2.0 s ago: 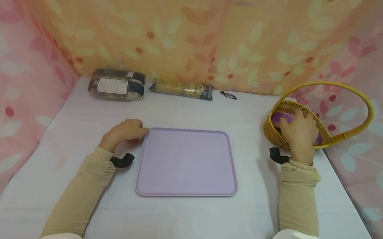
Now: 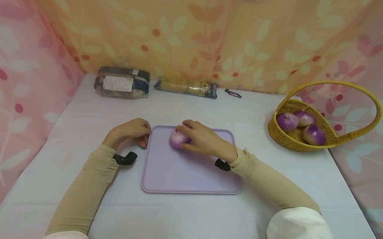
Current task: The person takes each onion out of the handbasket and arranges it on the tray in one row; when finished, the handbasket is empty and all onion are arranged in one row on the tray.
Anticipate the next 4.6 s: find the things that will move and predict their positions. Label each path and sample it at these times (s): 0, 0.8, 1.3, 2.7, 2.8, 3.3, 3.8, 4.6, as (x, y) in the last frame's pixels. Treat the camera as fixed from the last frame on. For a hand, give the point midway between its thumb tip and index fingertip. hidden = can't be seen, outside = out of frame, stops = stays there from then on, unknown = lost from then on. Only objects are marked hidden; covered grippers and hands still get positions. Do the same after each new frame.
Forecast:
pale purple onion: (179, 138) (158, 136) (161, 133) stops
purple onion: (287, 121) (287, 121) (287, 121) (259, 110) (243, 116) (203, 135) (185, 134) (184, 133)
right hand: (177, 139) (156, 135) (216, 115) (257, 108) (240, 116) (200, 137) (183, 134) (208, 123)

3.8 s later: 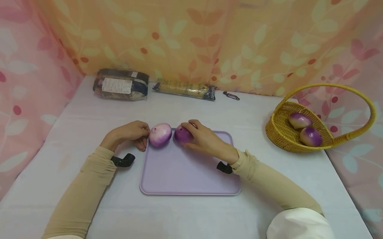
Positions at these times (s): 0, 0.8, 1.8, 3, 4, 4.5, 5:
dark purple onion: (311, 137) (311, 137) (310, 133) (237, 124) (204, 135) stops
right hand: (181, 136) (207, 125) (310, 132) (232, 123) (202, 133) (199, 134) (251, 114)

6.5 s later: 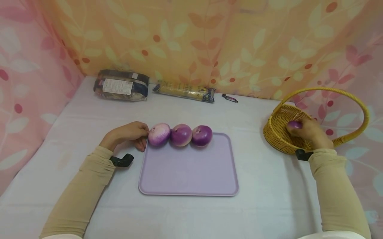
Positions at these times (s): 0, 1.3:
purple and cream onion: (296, 127) (230, 135)
right hand: (293, 124) (229, 135)

